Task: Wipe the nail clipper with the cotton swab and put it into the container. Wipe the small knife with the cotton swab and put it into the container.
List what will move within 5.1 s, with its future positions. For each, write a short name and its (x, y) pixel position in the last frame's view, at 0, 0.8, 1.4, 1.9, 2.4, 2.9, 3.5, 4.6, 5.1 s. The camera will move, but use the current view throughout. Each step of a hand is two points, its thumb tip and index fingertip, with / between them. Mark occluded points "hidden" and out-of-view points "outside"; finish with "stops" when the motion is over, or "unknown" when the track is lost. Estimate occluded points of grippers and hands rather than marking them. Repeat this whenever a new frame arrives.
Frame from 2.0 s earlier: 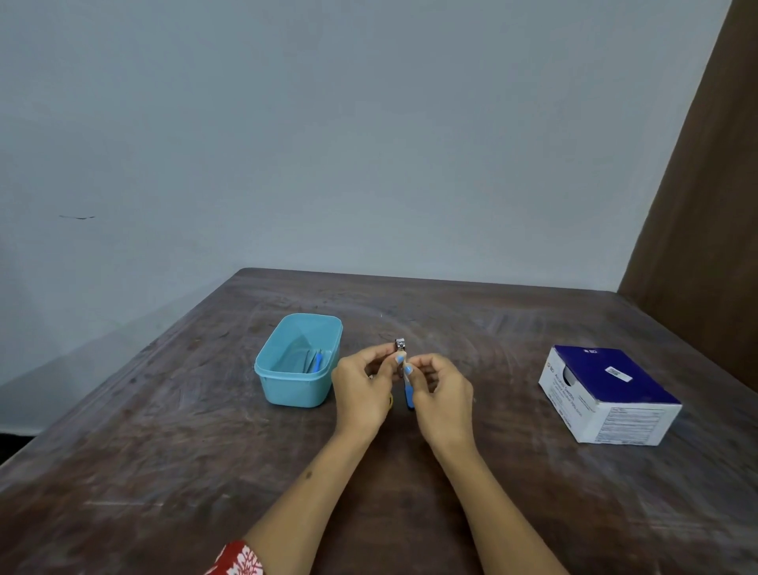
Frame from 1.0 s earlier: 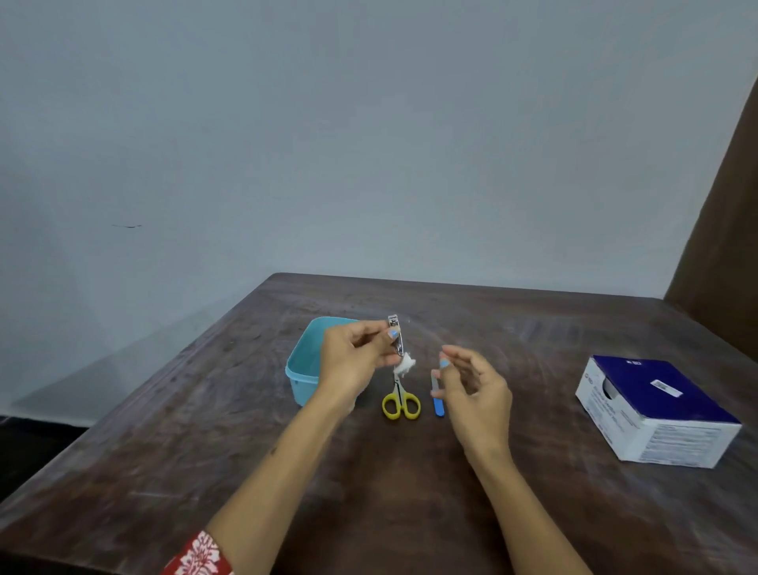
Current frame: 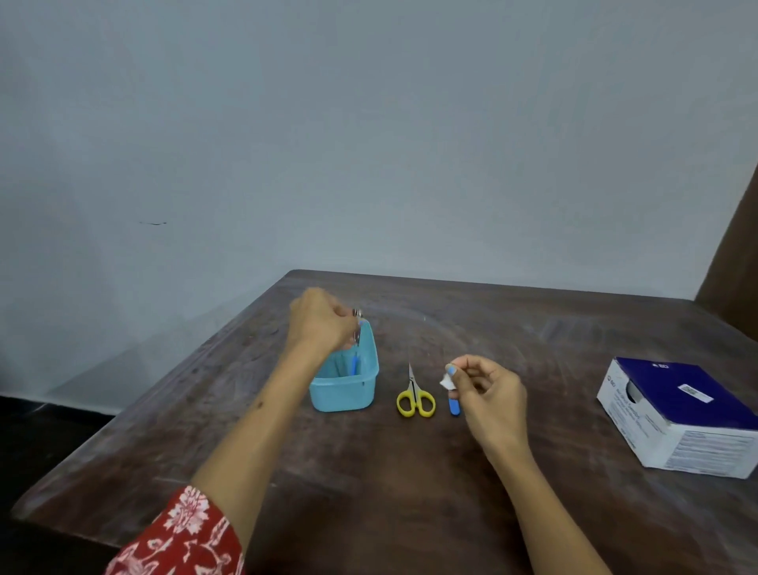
metal nail clipper: (358, 325) hidden hidden (367, 368) stops
white cotton swab: (448, 381) (469, 367) (479, 368) (488, 370) (465, 350) (470, 356) (454, 368) hidden hidden
small blue-handled knife: (454, 400) (454, 400) (454, 400) (457, 374) (459, 349) (469, 381) (454, 374) (446, 359) (449, 361)
left hand: (355, 320)/(353, 327) (398, 352)/(334, 322) (419, 334)/(380, 310) (451, 400)/(450, 391) (462, 379)/(466, 369) (472, 396)/(471, 393) (457, 394)/(462, 382) (444, 384)/(451, 370) (449, 378)/(453, 369)
right hand: (453, 367)/(450, 368) (478, 367)/(473, 353) (485, 366)/(491, 357) (496, 368)/(514, 350) (470, 361)/(468, 346) (479, 361)/(478, 346) (467, 371)/(456, 358) (452, 385)/(449, 374) (458, 379)/(454, 364)

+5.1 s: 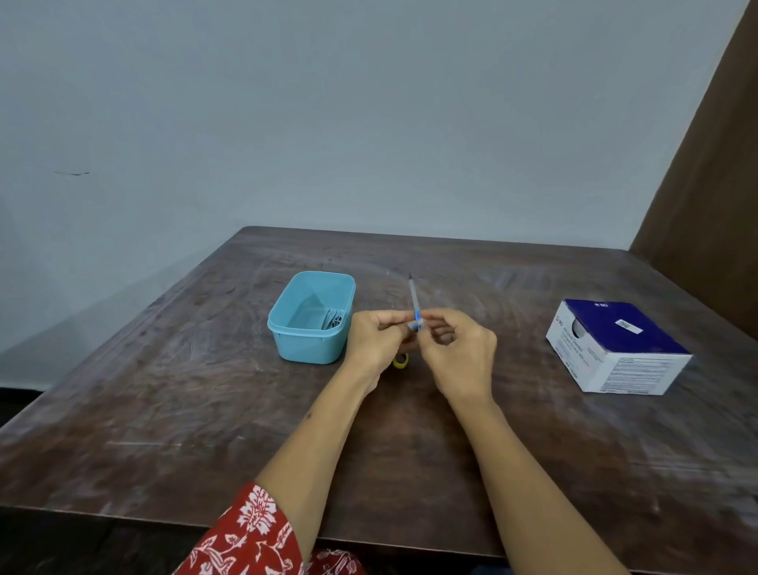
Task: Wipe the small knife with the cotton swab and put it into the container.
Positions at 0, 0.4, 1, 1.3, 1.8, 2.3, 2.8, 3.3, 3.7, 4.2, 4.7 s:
small blue-handled knife: (416, 307) (414, 304) (416, 303) (414, 301) (414, 303) (418, 300) (413, 299) (419, 303) (418, 303) (440, 335) (435, 324)
left hand: (415, 326)/(419, 317) (406, 316)/(416, 313) (409, 318)/(420, 312) (408, 316)/(419, 311) (409, 316)/(419, 313) (414, 314)/(418, 307) (412, 323)/(415, 310) (416, 327)/(425, 313) (418, 327)/(422, 312) (433, 356)/(440, 342) (425, 350)/(432, 334)
right hand: (423, 326)/(420, 312) (418, 331)/(426, 299) (425, 326)/(419, 312) (423, 328)/(417, 315) (424, 327)/(416, 314) (431, 318)/(426, 304) (423, 329)/(415, 317) (426, 326)/(420, 312) (425, 323)/(421, 310) (450, 312)/(445, 299) (438, 321)/(436, 311)

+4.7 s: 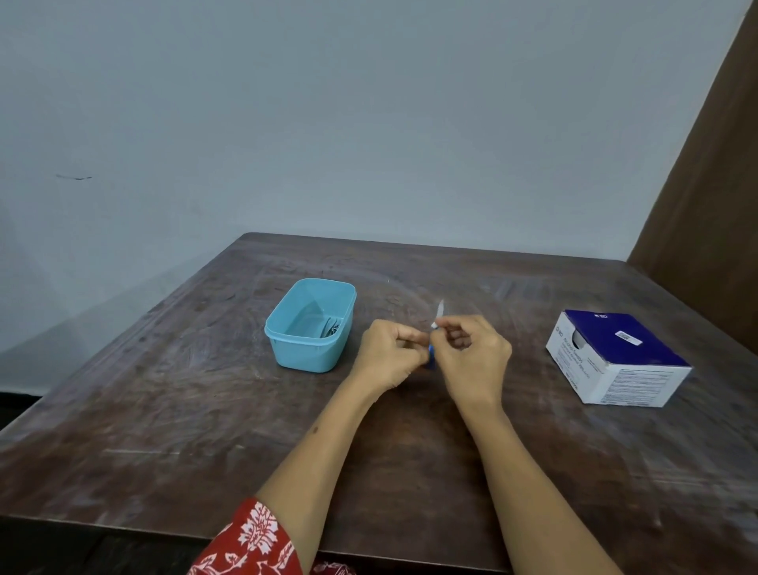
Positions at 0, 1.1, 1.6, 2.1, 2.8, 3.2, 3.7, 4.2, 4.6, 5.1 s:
white cotton swab: (435, 325) (451, 317) hidden hidden hidden hidden hidden (410, 343) (414, 339) (449, 322)
small blue-handled knife: (436, 333) (442, 354) (423, 327) (416, 315) (417, 314) (412, 309) (405, 289) (376, 304) (353, 315) (325, 329)
yellow-handled scissors: (402, 365) (402, 365) (402, 365) (402, 365) (402, 365) (402, 365) (402, 365) (402, 365) (402, 365) (394, 340)
left hand: (425, 359)/(432, 343) (431, 375)/(437, 364) (416, 347)/(426, 334) (411, 334)/(419, 324) (409, 328)/(416, 320) (410, 325)/(413, 317) (402, 305)/(403, 296) (312, 318)/(306, 302) (319, 321)/(310, 308) (408, 365)/(396, 362)
right hand: (438, 330)/(437, 320) (457, 323)/(451, 313) (425, 334)/(423, 323) (422, 342)/(418, 332) (421, 343)/(417, 332) (420, 343)/(416, 334) (420, 352)/(415, 347) (419, 347)/(413, 341) (421, 345)/(416, 338) (457, 325)/(449, 309)

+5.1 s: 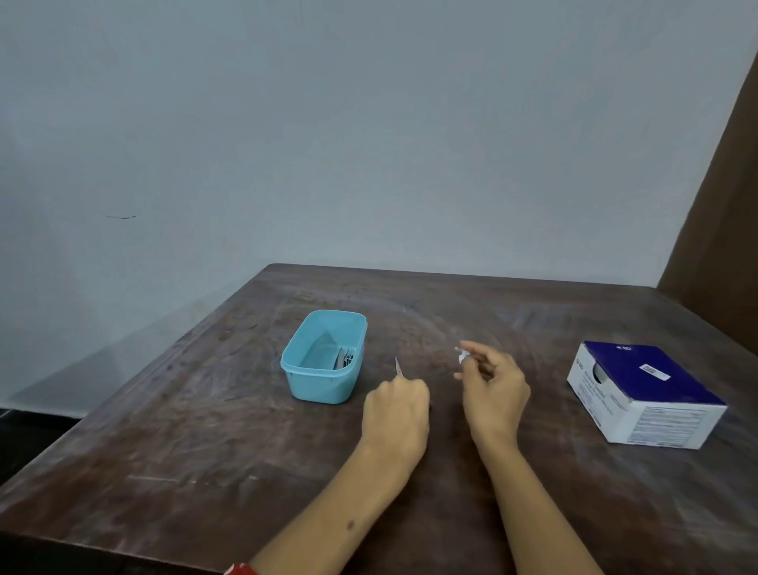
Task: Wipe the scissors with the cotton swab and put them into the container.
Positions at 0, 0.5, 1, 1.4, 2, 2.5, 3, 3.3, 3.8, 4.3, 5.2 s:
white cotton swab: (462, 353) (459, 353) (439, 360) (436, 359) (440, 353) hidden hidden hidden hidden hidden hidden
yellow-handled scissors: (399, 373) (443, 374) (436, 373) (433, 373) (435, 379) (426, 365) (421, 364) (421, 366) (420, 364) (423, 367) (427, 375)
left hand: (421, 397)/(409, 393) (430, 370)/(443, 365) (439, 383)/(446, 372) (433, 384)/(441, 363) (438, 389)/(443, 367) (426, 377)/(435, 361) (420, 376)/(427, 359) (422, 374)/(428, 359) (419, 375)/(426, 358) (417, 381)/(425, 359) (422, 386)/(431, 366)
right hand: (471, 356)/(462, 340) (464, 356)/(461, 342) (448, 363)/(440, 348) (451, 363)/(438, 350) (454, 358)/(442, 345) (434, 372)/(426, 361) (427, 384)/(425, 379) (430, 373)/(428, 363) (426, 383)/(421, 372) (426, 388)/(423, 381) (440, 377)/(434, 368)

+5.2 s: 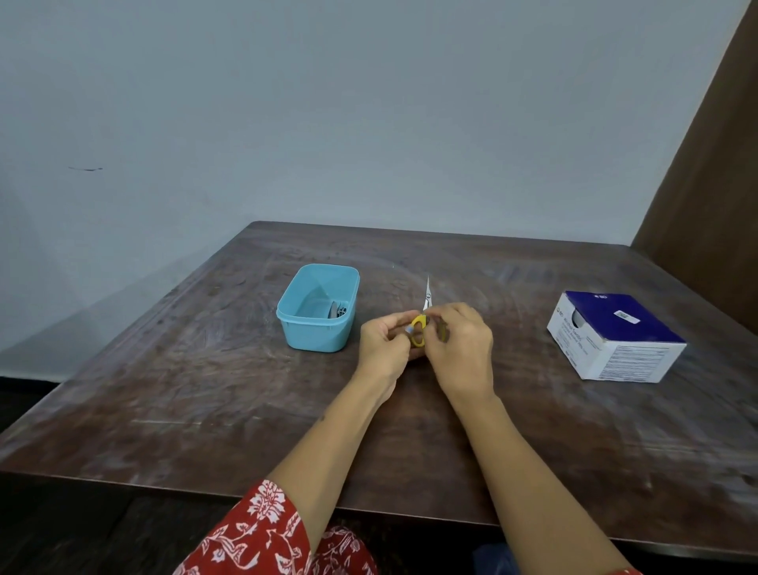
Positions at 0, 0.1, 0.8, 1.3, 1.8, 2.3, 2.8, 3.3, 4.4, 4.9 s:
left hand: (414, 334)/(423, 316) (408, 335)/(418, 314) (416, 328)/(419, 312) (415, 330)/(422, 312) (405, 332)/(415, 311) (406, 324)/(413, 305) (425, 318)/(426, 307) (428, 320)/(441, 310) (415, 320)/(427, 308) (417, 319)/(430, 312)
right hand: (431, 325)/(426, 317) (424, 334)/(416, 326) (442, 318)/(436, 308) (439, 321)/(433, 309) (422, 339)/(419, 333) (432, 327)/(431, 322) (449, 315)/(440, 303) (437, 314)/(429, 302) (425, 326)/(419, 320) (431, 324)/(423, 317)

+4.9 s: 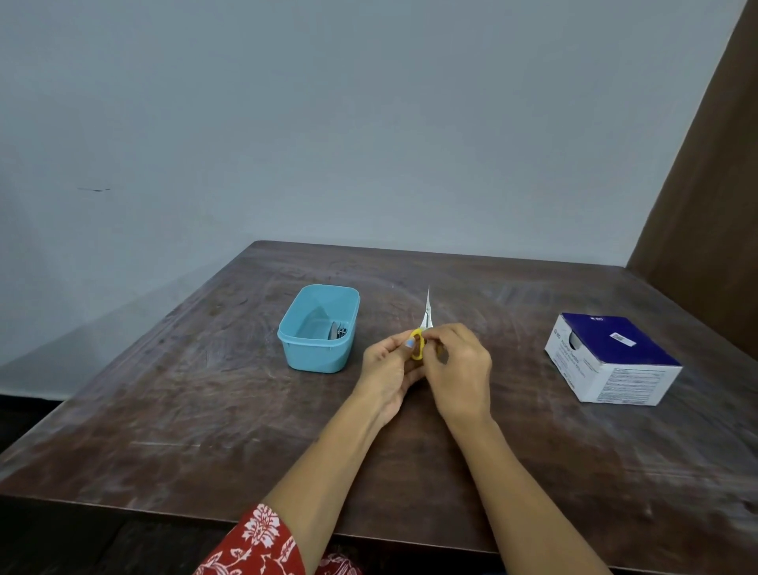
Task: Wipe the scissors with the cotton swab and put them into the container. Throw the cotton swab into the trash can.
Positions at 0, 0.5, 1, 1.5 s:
white cotton swab: hidden (436, 335) (445, 335) (633, 440)
yellow-handled scissors: (426, 328) (398, 275) hidden hidden
left hand: (417, 340)/(429, 333) (382, 281)/(398, 276) (330, 316)/(323, 304) (589, 406)/(608, 370)
right hand: (431, 345)/(423, 338) (440, 340)/(440, 339) (446, 339)/(447, 340) (639, 451)/(646, 427)

